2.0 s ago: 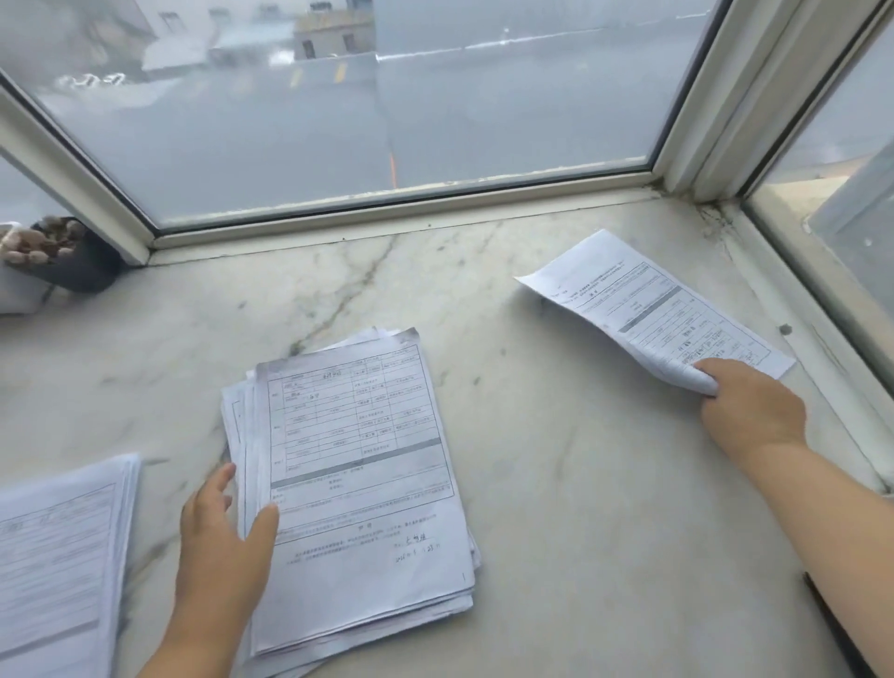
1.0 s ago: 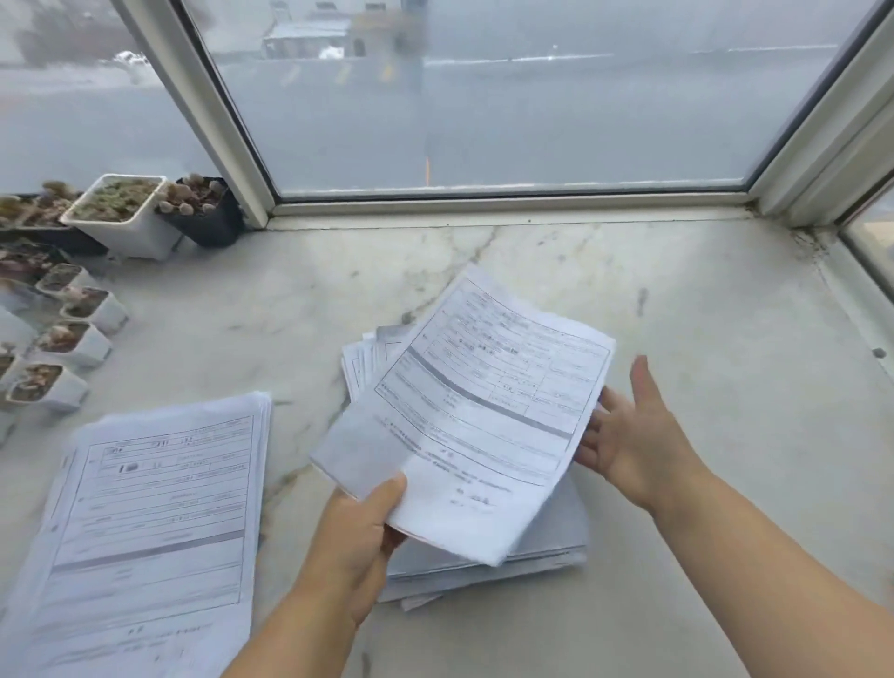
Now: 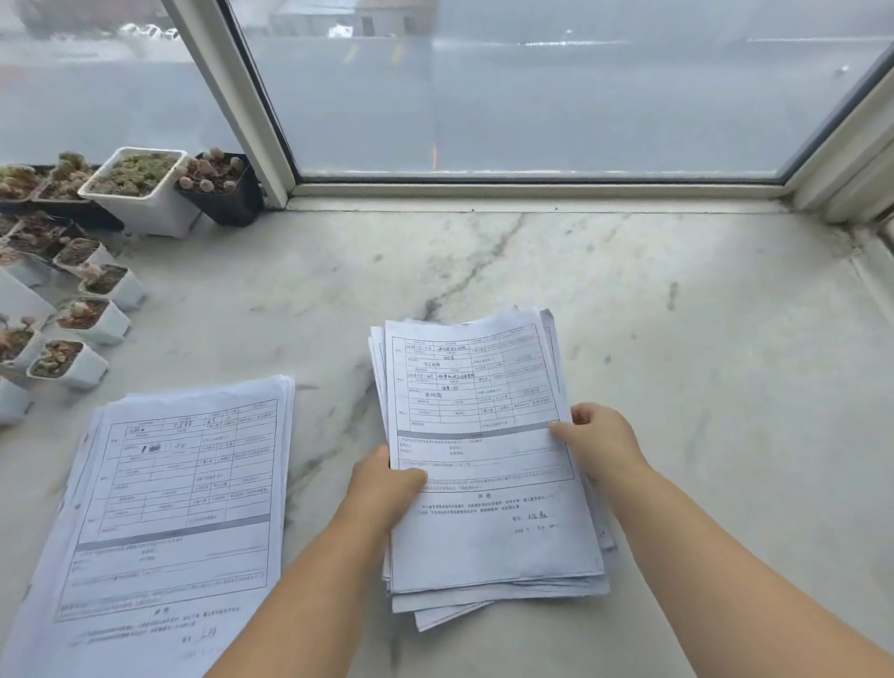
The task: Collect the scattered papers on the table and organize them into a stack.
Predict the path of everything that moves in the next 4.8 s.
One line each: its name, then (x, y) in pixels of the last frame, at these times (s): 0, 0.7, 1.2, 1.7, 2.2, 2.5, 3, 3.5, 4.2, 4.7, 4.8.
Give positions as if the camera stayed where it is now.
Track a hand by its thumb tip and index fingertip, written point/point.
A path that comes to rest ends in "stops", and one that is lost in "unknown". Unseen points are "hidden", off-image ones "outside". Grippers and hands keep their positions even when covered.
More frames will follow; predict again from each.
printed form set: (485, 450) (308, 531) (162, 563) (125, 573) (112, 582) (157, 448) (269, 491) (319, 475) (363, 530) (353, 449) (350, 430)
stack of printed forms: (486, 468) (302, 563) (149, 587) (110, 592) (96, 606) (123, 432) (246, 474) (306, 476) (361, 544) (349, 438) (347, 411)
left hand: (431, 479)/(427, 461) (222, 577)/(219, 528) (54, 601)/(45, 577) (59, 589)/(46, 566) (46, 596)/(29, 558) (87, 498)/(41, 461) (127, 507)/(133, 436) (191, 486)/(199, 443) (252, 568)/(268, 526) (225, 505)/(220, 450) (212, 482)/(195, 435)
right hand: (554, 432)/(552, 432) (404, 533)/(381, 507) (277, 533)/(301, 508) (211, 556)/(238, 543) (212, 559)/(216, 530) (250, 503)/(230, 424) (359, 504)/(375, 427) (399, 440)/(399, 429) (526, 529)/(496, 521) (483, 505)/(470, 449) (486, 492)/(471, 447)

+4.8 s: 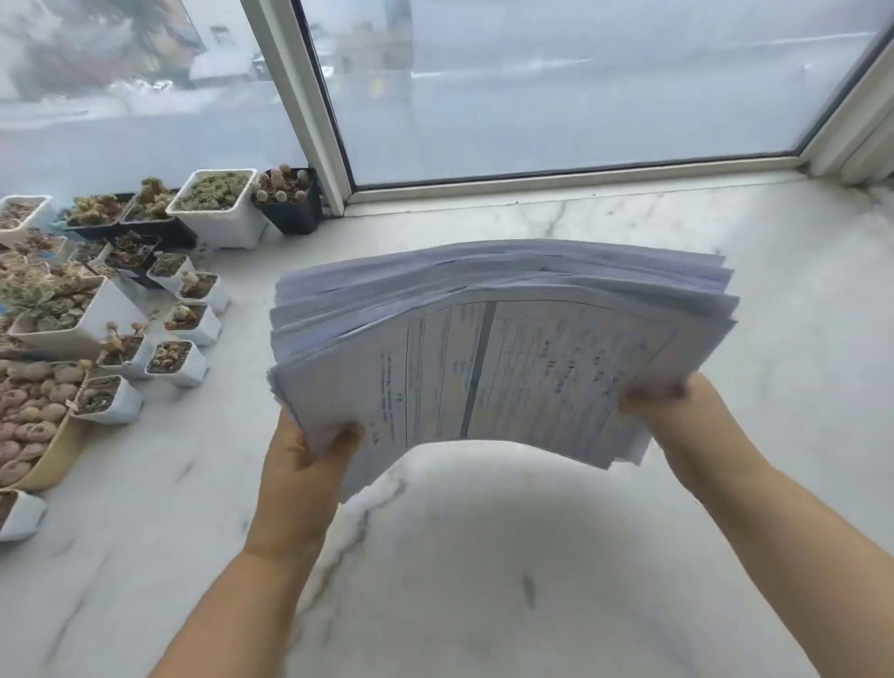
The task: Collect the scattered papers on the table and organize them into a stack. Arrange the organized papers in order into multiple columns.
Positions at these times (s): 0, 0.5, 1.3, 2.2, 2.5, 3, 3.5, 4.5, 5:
printed form set: (489, 370) (461, 422) (457, 425) (419, 509) (372, 527) (387, 580) (386, 587) (390, 581) (383, 584)
stack of printed forms: (492, 350) (470, 400) (464, 395) (429, 514) (381, 528) (399, 568) stops
left hand: (365, 430)/(348, 389) (352, 434)/(321, 379) (340, 410)/(314, 364) (309, 580)/(318, 541) (352, 652)/(337, 618) outside outside outside outside
right hand: (623, 408)/(600, 373) (579, 416)/(577, 370) (573, 386)/(579, 375) (632, 379)/(538, 423) (437, 606)/(421, 563) (456, 650)/(445, 596) outside/(504, 623) outside/(497, 644) (476, 612)/(485, 671)

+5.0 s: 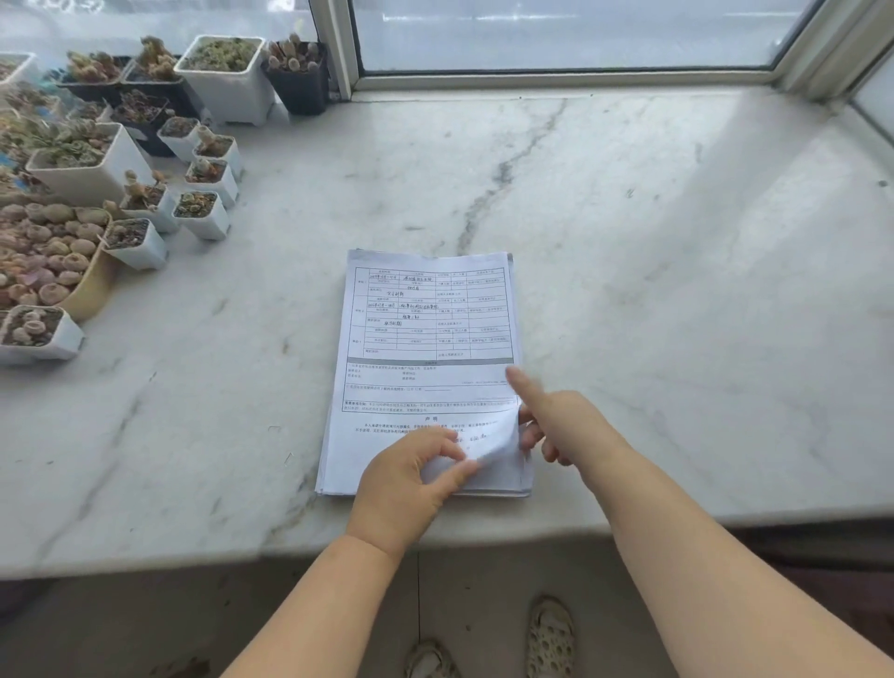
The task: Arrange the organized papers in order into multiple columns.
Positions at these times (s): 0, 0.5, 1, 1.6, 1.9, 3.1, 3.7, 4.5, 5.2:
printed form set: (426, 363) (567, 212) (575, 192) (569, 197) stops
printed form set with dark corner: hidden (432, 365) (432, 365) (432, 365) (432, 365) (433, 365) (433, 365) (439, 354) (437, 158)
left hand: (479, 464)/(466, 467) (449, 469)/(439, 418) (458, 487)/(446, 433) (439, 505)/(455, 437) (478, 468)/(479, 440) (457, 445)/(436, 471) (440, 436)/(451, 441) (449, 440)/(453, 423) (463, 397)/(447, 376)
right hand: (504, 379)/(509, 430) (650, 291)/(639, 290) (642, 228)/(636, 232) (540, 413)/(547, 396) (520, 474)/(526, 398) (511, 453)/(517, 410) (511, 448)/(519, 398) (525, 404)/(525, 418) (487, 194)/(483, 202)

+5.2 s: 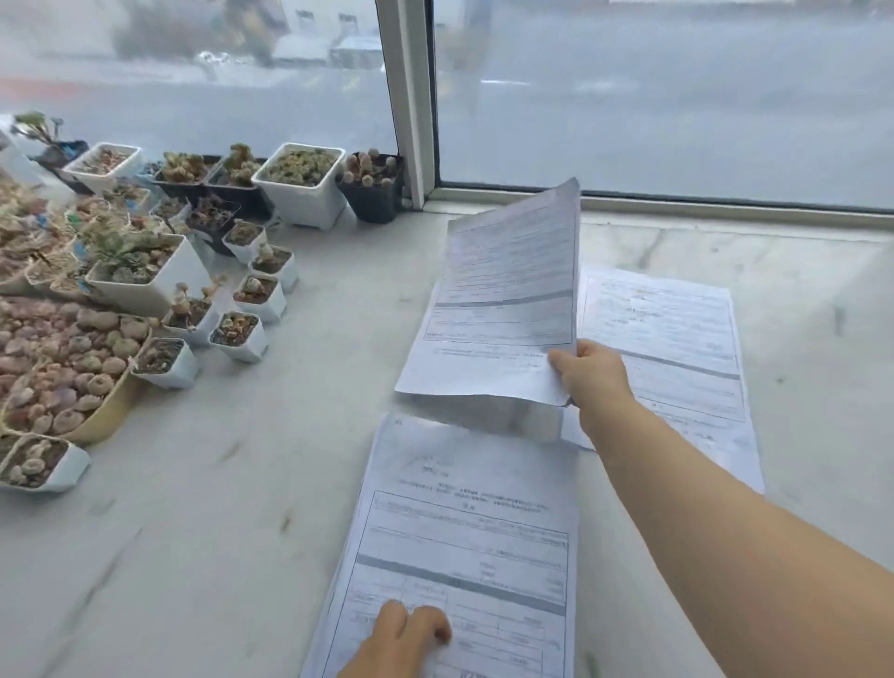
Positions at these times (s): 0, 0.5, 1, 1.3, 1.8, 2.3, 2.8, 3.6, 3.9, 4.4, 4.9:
printed form set with dark corner: (503, 301) (438, 313) (372, 325) stops
printed form set: (461, 573) (461, 573) (461, 573) (461, 573) (461, 573) (475, 605) (563, 619) (591, 624) (588, 620) (584, 626) (618, 619)

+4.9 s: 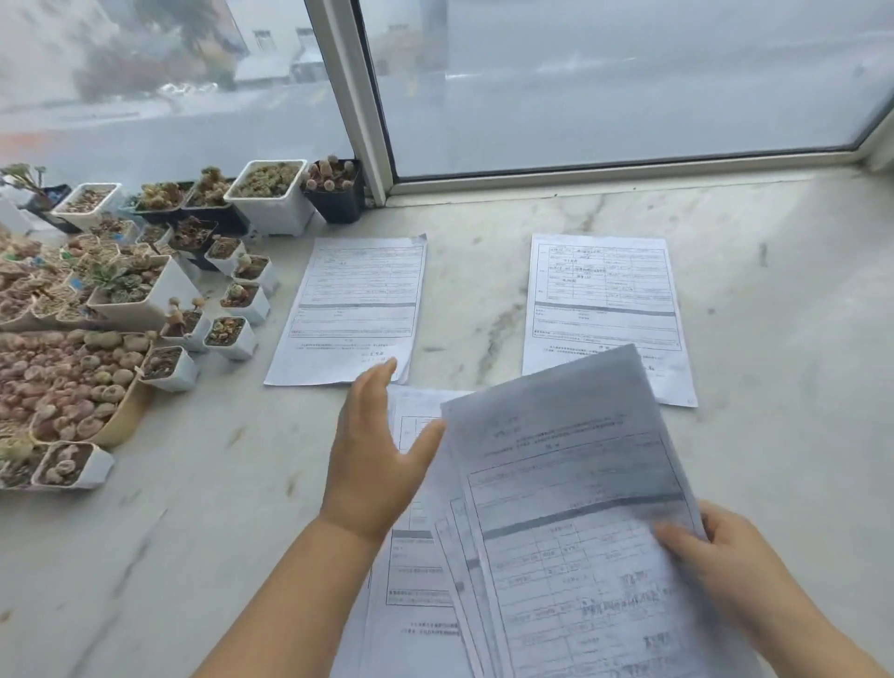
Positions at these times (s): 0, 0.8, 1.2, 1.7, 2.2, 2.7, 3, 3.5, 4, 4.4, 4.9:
printed form set with dark corner: (353, 309) (353, 309) (353, 309) (353, 309) (353, 309) (348, 303) (328, 304) (353, 307) stops
printed form set: (580, 524) (489, 408) (501, 390) (486, 449) (587, 285) (518, 294) (482, 301) (465, 307) stops
printed form set: hidden hidden hidden hidden (496, 518) (496, 518) (496, 518) (496, 518) (496, 518) (496, 518) (478, 525)
left hand: (438, 416)/(395, 356) (445, 401)/(446, 389) (441, 402)/(445, 391) (434, 421)/(433, 408) (406, 363)/(379, 327) (401, 362)/(382, 345) (342, 346)/(338, 345) (388, 340)/(394, 363) (479, 538)/(474, 493) outside/(519, 660) outside/(532, 646)
right hand: (653, 536)/(641, 532) (675, 394)/(618, 415) (628, 429)/(605, 409) (577, 480)/(552, 458) (631, 366)/(622, 345) (578, 346)/(559, 333) (545, 340)/(526, 328) (503, 327)/(515, 306) (586, 539)/(591, 514) (604, 672)/(588, 592) outside

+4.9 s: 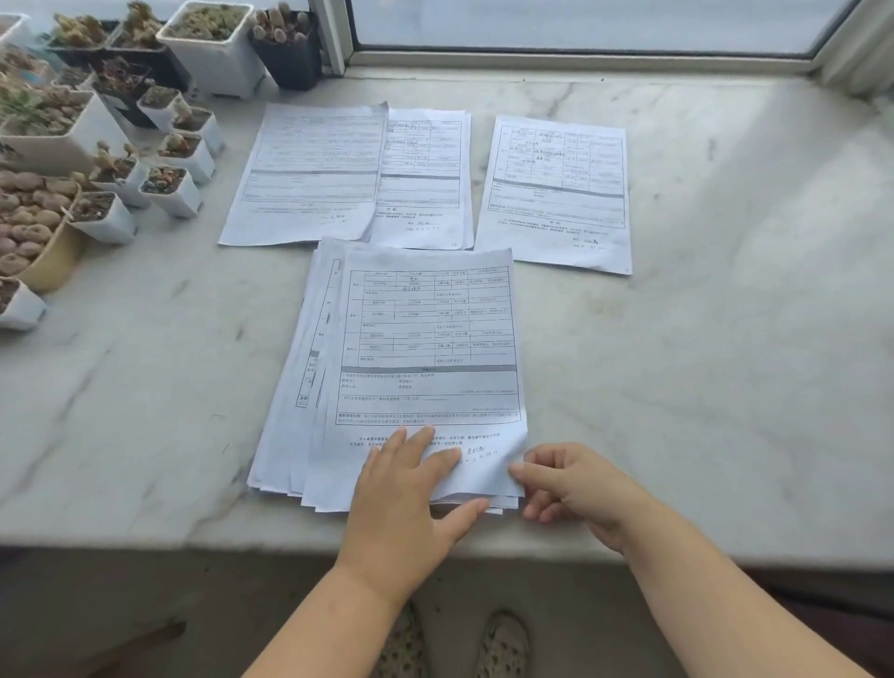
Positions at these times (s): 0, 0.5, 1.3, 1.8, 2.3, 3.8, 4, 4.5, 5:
printed form set: (423, 372) (424, 370) (422, 369) (424, 372) (646, 253) (652, 207) stops
left hand: (483, 504)/(463, 454) (473, 481)/(462, 476) (451, 447)/(447, 463) (456, 467)/(475, 485) (513, 345)/(518, 311) (593, 256)/(576, 232) (591, 247)/(567, 226) (454, 468)/(457, 422) (460, 503)/(457, 472)
right hand: (507, 470)/(521, 491) (496, 466)/(521, 485) (488, 425)/(498, 433) (496, 406)/(475, 429) (700, 356)/(688, 341) (693, 240)/(694, 226) (688, 269)/(694, 236) (529, 455)/(531, 441) (491, 487)/(484, 477)

